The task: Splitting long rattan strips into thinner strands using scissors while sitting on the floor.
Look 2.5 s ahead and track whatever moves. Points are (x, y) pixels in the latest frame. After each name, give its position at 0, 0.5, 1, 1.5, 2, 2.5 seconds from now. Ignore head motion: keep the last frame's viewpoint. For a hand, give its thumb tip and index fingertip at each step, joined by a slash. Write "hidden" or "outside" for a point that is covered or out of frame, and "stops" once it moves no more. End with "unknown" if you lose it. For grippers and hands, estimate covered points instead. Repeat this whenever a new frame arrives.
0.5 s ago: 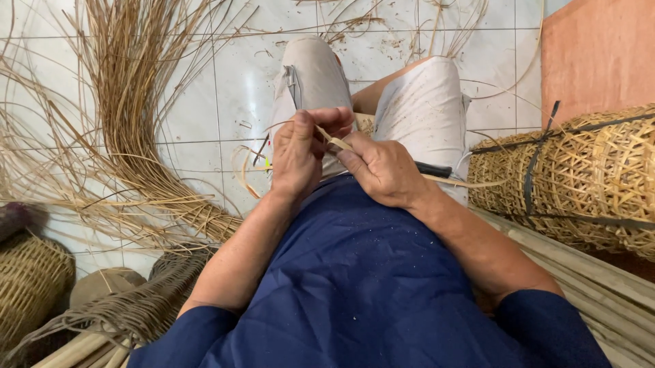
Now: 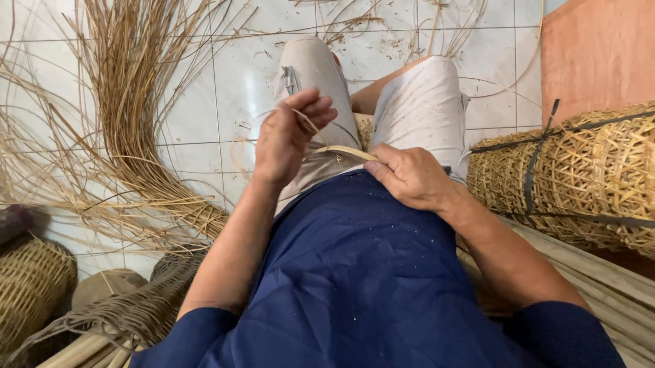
long pale rattan strip: (348, 150) (360, 144) (343, 147) (365, 152) (372, 155) (349, 149)
left hand: (281, 104)/(315, 92) (356, 146)/(362, 133) (284, 110)/(311, 108) (311, 138)/(321, 116) (365, 155)/(368, 149) (305, 117)/(324, 125)
right hand: (372, 161)/(374, 169) (355, 146)/(355, 129) (362, 156)/(358, 160) (413, 159)/(408, 161) (372, 162)/(366, 145) (377, 159)/(370, 165)

